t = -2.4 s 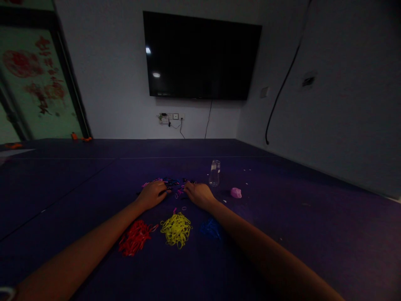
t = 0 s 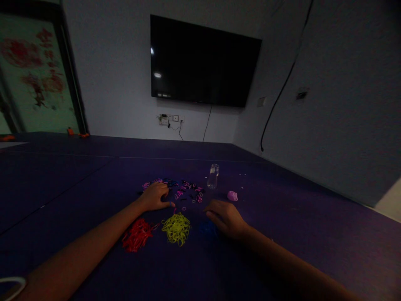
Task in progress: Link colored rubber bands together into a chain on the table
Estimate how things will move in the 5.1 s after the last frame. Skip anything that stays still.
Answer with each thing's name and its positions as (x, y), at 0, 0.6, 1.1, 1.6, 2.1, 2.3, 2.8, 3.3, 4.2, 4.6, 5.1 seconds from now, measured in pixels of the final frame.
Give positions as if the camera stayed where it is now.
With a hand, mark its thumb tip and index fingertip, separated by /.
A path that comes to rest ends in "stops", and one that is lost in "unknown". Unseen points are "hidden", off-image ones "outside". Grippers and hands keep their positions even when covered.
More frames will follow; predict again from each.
small pink rubber band: (184, 208) (183, 208) (185, 204) (187, 201) stops
small pink rubber band: (175, 211) (175, 205) (176, 203) (174, 197) stops
left hand: (175, 207)/(164, 199) (178, 205)/(165, 202) (178, 203)/(164, 202) (174, 197)/(165, 201) stops
right hand: (207, 214)/(204, 216) (197, 199)/(185, 211) (194, 201)/(185, 209) (191, 201)/(187, 207) (194, 197)/(188, 209) (196, 197)/(188, 210) (191, 199)/(190, 213) (189, 205)/(188, 211) (188, 205)/(190, 214) stops

